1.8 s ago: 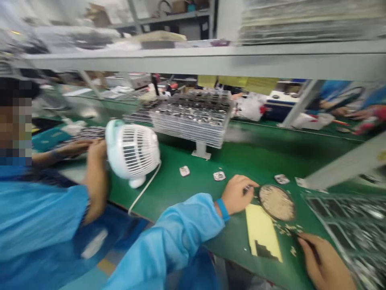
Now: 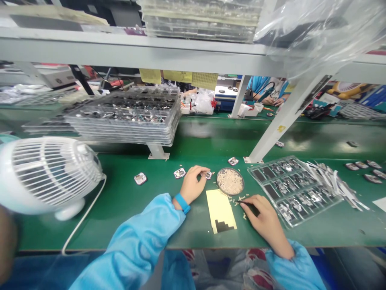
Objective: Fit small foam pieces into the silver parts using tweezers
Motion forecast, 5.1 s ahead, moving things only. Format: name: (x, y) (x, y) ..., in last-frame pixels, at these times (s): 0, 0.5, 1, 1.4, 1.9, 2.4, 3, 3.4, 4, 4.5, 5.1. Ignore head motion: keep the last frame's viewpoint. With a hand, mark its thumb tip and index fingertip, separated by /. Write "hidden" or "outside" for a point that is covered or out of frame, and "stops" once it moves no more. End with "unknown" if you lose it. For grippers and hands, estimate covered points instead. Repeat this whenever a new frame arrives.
black tweezers: (251, 207) (254, 202) (251, 196) (249, 194) (252, 201) (253, 200) (246, 212) (250, 208) (251, 212) (253, 212) (263, 209)
silver square casing: (206, 174) (206, 174) (221, 194) (220, 193) (222, 195) (223, 196) (221, 206) (222, 208) (222, 208) (222, 206) (224, 204)
left hand: (202, 176)/(210, 172) (210, 179)/(205, 171) (223, 202)/(227, 186) (221, 201)/(228, 185) (223, 204)/(229, 187) (225, 206)/(229, 189) (222, 208)/(229, 204) (220, 207)/(229, 204) (222, 208)/(229, 202) (223, 209)/(229, 200) (226, 199)/(231, 194)
right hand: (245, 205)/(243, 203) (249, 206)/(247, 204) (236, 197)/(236, 194) (236, 196)/(235, 193) (238, 201)/(238, 197) (243, 202)/(243, 202) (235, 217)/(234, 213) (240, 211)/(242, 210) (237, 212)/(238, 208) (237, 211)/(238, 207) (247, 208)/(250, 207)

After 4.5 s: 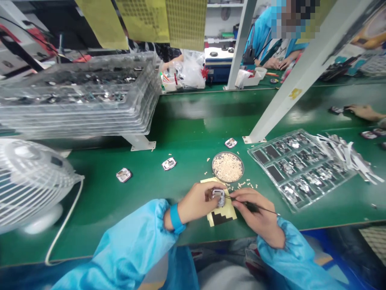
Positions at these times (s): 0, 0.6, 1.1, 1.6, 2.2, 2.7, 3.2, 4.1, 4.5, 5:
black tweezers: (255, 205) (266, 201) (281, 177) (290, 163) (256, 189) (244, 196) (242, 195) (245, 196) (245, 194) (250, 195)
silver square casing: (218, 197) (220, 197) (214, 186) (216, 194) (220, 211) (219, 209) (218, 207) (225, 193) stops
left hand: (219, 202)/(226, 190) (221, 191)/(227, 184) (217, 187)/(215, 178) (224, 192)/(219, 187) (230, 202)/(225, 196) unknown
right hand: (235, 204)/(236, 202) (247, 201)/(250, 200) (297, 190)/(285, 201) (284, 164)/(286, 161) (246, 195)/(241, 185) (228, 197)/(230, 191) (228, 196)/(226, 193) (232, 195)/(232, 206) (232, 194)/(237, 207) (231, 194)/(235, 197)

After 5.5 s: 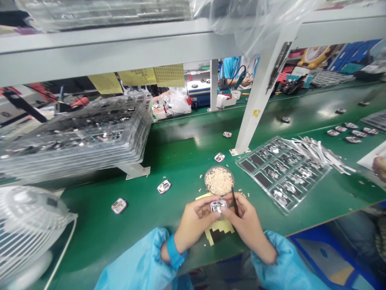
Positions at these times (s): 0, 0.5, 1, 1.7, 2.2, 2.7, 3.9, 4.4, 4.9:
black tweezers: (235, 203) (232, 201) (229, 199) (226, 195) (226, 203) (228, 175) (257, 193) (228, 211) (234, 206)
silver square casing: (219, 206) (214, 203) (210, 203) (208, 203) (208, 207) (209, 204) hidden (174, 160) (174, 160)
silver square casing: (227, 135) (227, 135) (227, 135) (227, 135) (227, 135) (227, 135) (218, 138) (197, 212) (201, 215)
small screen module with flex cable: (219, 207) (216, 204) (214, 203) hidden hidden (211, 201) hidden hidden hidden
left hand: (221, 214)/(220, 198) (218, 210)/(217, 196) (214, 205)/(216, 196) (211, 205)/(215, 199) (212, 207)/(216, 199) (209, 201)/(213, 193) (224, 141)/(216, 141) (212, 207)/(211, 202) (210, 210)/(215, 203)
right hand: (222, 207)/(224, 200) (219, 203)/(222, 199) (215, 204)/(219, 197) (211, 201)/(216, 204) (217, 205)/(216, 205) (222, 181)/(221, 182) (246, 195)/(243, 194) (218, 222)/(218, 219) (224, 213)/(225, 211)

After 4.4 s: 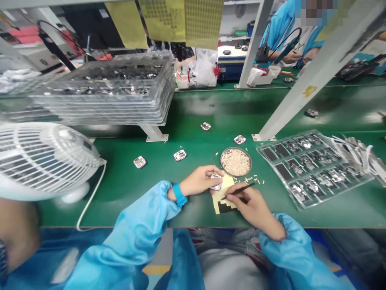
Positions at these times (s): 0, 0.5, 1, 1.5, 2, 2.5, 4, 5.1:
black tweezers: (240, 190) (249, 186) (249, 188) (253, 188) (249, 185) (250, 187) (249, 187) (246, 180)
silver square casing: (216, 182) (213, 185) (215, 182) (215, 182) (217, 181) (218, 182) (228, 180) (230, 178)
left hand: (225, 182)/(224, 178) (221, 185)/(226, 180) (222, 184)/(227, 180) (224, 181)/(228, 179) (224, 181)/(229, 179) (223, 181)/(228, 178) (224, 179)/(229, 175) (228, 186)/(230, 173)
right hand: (228, 197)/(228, 194) (237, 191)/(239, 189) (236, 189)/(235, 186) (237, 189)/(238, 185) (235, 188)/(236, 186) (237, 190)/(238, 186) (235, 191)/(235, 195) (232, 181)/(234, 183)

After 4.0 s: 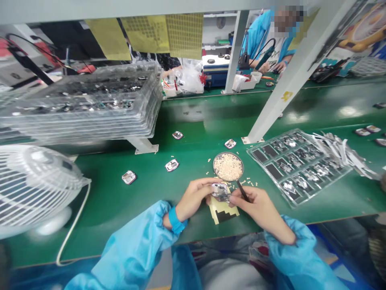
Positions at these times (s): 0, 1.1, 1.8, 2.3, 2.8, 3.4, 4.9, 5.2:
black tweezers: (243, 192) (240, 185) (233, 183) (244, 182) (231, 192) (263, 184) (245, 194) (244, 196)
silver square casing: (220, 190) (223, 186) (221, 186) (220, 189) (217, 190) hidden (174, 139) (174, 139)
silver square casing: (230, 144) (230, 144) (230, 144) (230, 144) (230, 144) (230, 144) (214, 193) (214, 194)
small screen module with flex cable: (223, 197) (221, 189) (221, 189) (221, 190) hidden hidden hidden hidden
left hand: (217, 187)/(223, 182) (223, 193)/(223, 179) (221, 190)/(225, 185) (220, 191)/(225, 184) (217, 192)/(224, 185) (207, 132)/(206, 127) (218, 189)/(216, 185) (217, 189)/(216, 184)
right hand: (230, 198)/(231, 201) (226, 188)/(228, 189) (218, 186)/(222, 191) (232, 181)/(230, 180) (225, 193)/(220, 189) (255, 180)/(251, 183) (229, 195)/(229, 192) (227, 196)/(226, 192)

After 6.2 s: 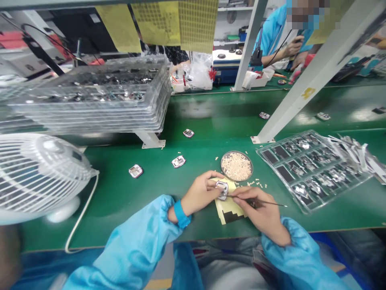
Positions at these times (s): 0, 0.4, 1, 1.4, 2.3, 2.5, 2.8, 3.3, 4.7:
black tweezers: (257, 201) (264, 201) (272, 198) (317, 192) (272, 199) (260, 194) (258, 192) (257, 191) (253, 185)
silver square casing: (221, 190) (225, 194) (226, 198) (229, 202) (232, 190) (232, 189) (232, 189) (232, 191) (227, 188)
small screen module with flex cable: hidden hidden (312, 193) (303, 193) (239, 197) (234, 194) (233, 192) (233, 193) (228, 190)
left hand: (224, 193)/(224, 179) (232, 194)/(229, 185) (235, 204)/(230, 185) (236, 197)/(229, 195) (231, 196)/(233, 183) (230, 200)/(234, 180) (234, 202)/(235, 181) (233, 197)/(236, 183) (225, 191)/(230, 180)
right hand: (237, 200)/(240, 199) (241, 199)/(244, 198) (259, 195)/(253, 197) (307, 191)/(309, 187) (246, 198)/(243, 193) (241, 195)/(240, 198) (240, 194)/(239, 200) (239, 193)/(238, 197) (241, 182)/(239, 184)

